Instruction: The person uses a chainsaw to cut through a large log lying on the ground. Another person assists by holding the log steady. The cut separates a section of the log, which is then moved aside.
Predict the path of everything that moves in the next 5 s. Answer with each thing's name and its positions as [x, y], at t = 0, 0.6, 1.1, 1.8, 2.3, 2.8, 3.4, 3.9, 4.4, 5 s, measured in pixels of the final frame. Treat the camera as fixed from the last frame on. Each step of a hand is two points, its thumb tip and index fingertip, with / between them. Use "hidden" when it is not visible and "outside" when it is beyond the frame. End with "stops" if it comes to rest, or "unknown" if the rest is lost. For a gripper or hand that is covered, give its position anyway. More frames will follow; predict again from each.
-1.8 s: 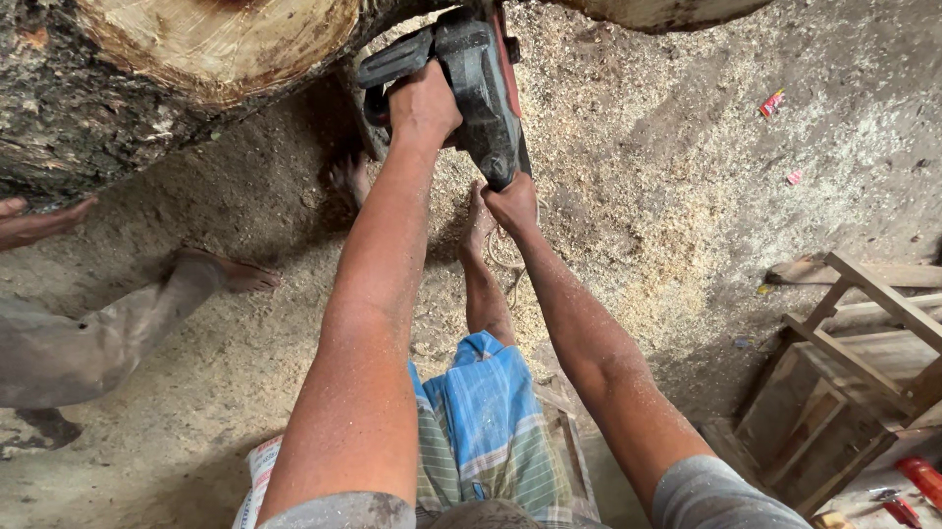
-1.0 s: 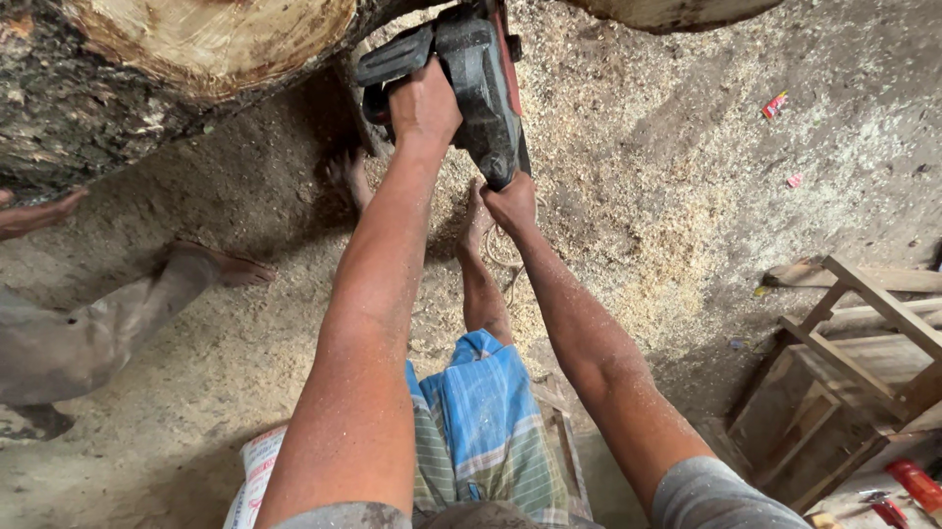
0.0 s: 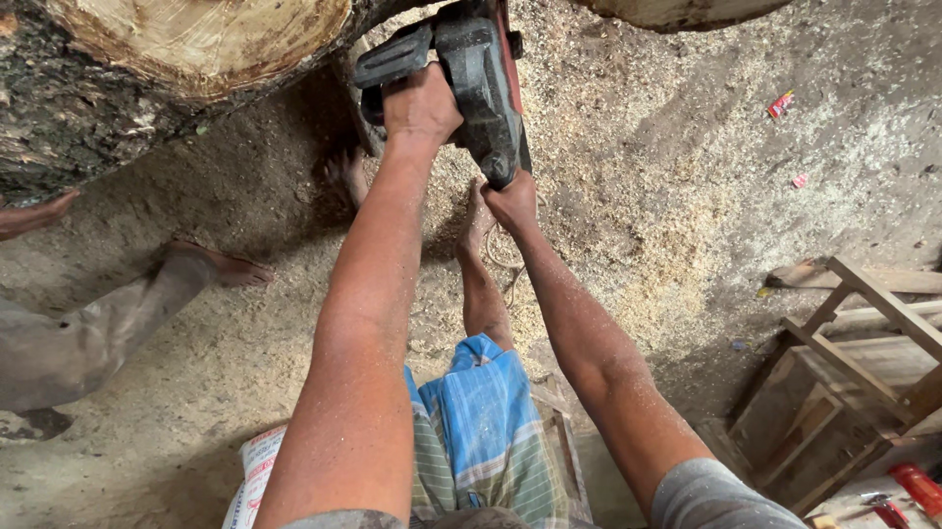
left hand: [444, 108]/[436, 88] [445, 108]/[440, 95] [447, 100]/[439, 85] [450, 90]/[442, 90] [447, 102]/[442, 89] [449, 68]/[447, 99] [450, 112]/[431, 73] [444, 115]/[427, 69] stops

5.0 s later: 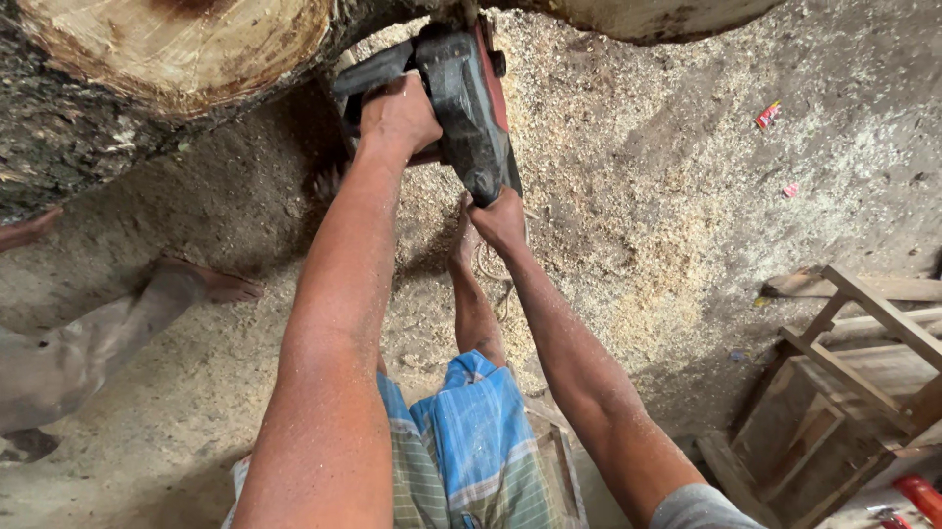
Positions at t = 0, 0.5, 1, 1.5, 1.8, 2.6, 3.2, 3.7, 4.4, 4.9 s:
left hand: [428, 128]/[413, 82] [424, 124]/[411, 85] [425, 123]/[412, 81] [429, 121]/[418, 76] [421, 123]/[414, 78] [437, 115]/[418, 76] [431, 121]/[427, 97] stops
right hand: [461, 195]/[471, 194] [465, 206]/[473, 204] [466, 208]/[476, 206] [466, 209]/[473, 204] [464, 210]/[473, 207] [453, 207]/[467, 209] [455, 207]/[465, 203] stops

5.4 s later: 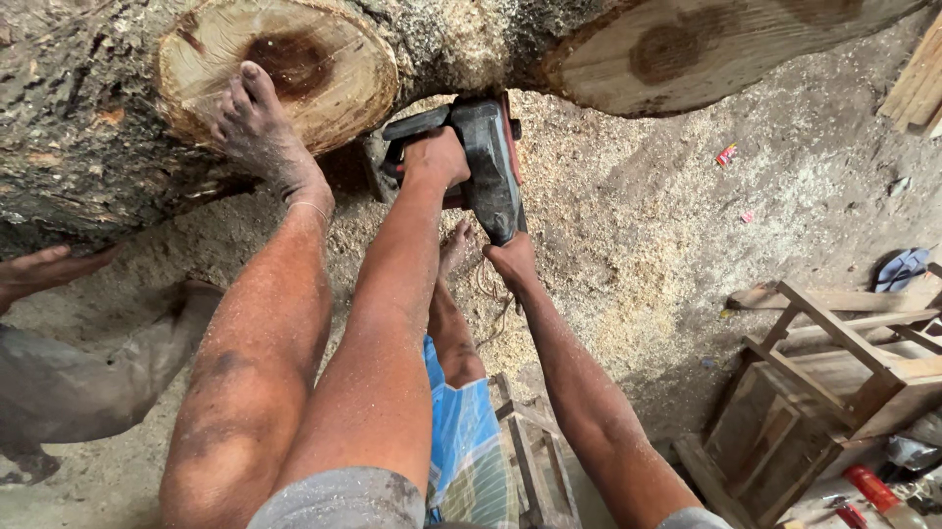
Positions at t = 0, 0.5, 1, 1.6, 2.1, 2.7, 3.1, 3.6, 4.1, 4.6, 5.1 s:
left hand: [454, 173]/[446, 149] [454, 173]/[449, 158] [453, 174]/[447, 147] [451, 174]/[447, 153] [450, 174]/[445, 149] [449, 171]/[445, 156] [445, 172]/[435, 147] [443, 173]/[434, 151] [442, 173]/[432, 138] [446, 171]/[435, 142] [437, 172]/[425, 134]

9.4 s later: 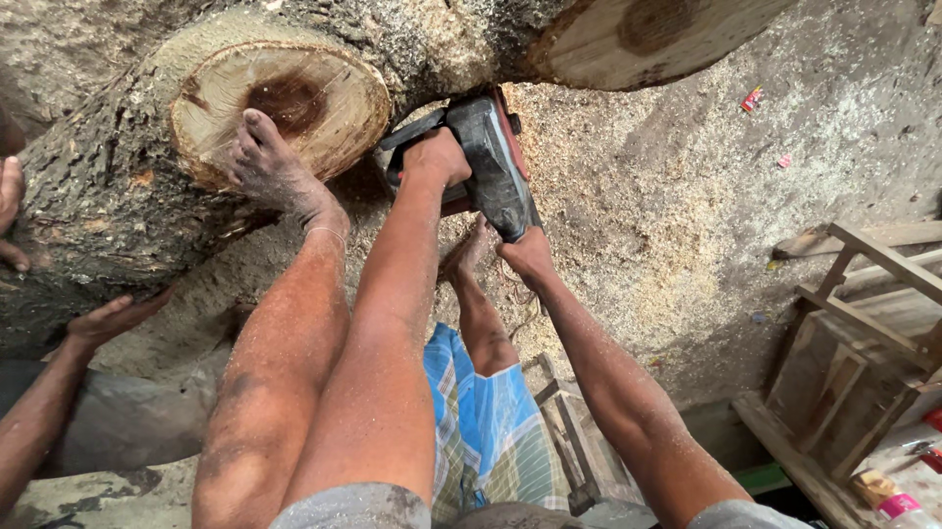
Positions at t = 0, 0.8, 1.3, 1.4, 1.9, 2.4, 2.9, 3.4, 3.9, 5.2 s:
right hand: [500, 250]/[505, 244] [500, 250]/[506, 248] [500, 250]/[505, 248] [499, 249]/[506, 249] [499, 252]/[505, 249] [499, 249]/[504, 246] [500, 243]/[512, 243] [493, 221]/[506, 220] [492, 217]/[499, 217] [495, 210]/[502, 199]

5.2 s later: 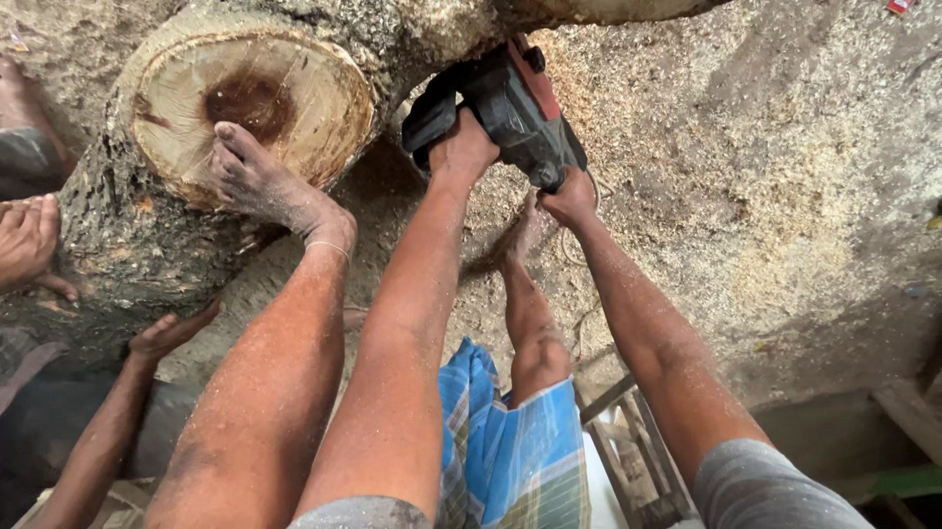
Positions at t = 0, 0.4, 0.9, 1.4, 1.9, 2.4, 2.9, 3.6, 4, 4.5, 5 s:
left hand: [493, 139]/[475, 120] [503, 135]/[468, 120] [501, 136]/[469, 114] [496, 133]/[475, 113] [501, 133]/[477, 108] [503, 135]/[477, 111] [503, 140]/[479, 117] [505, 128]/[482, 102] stops

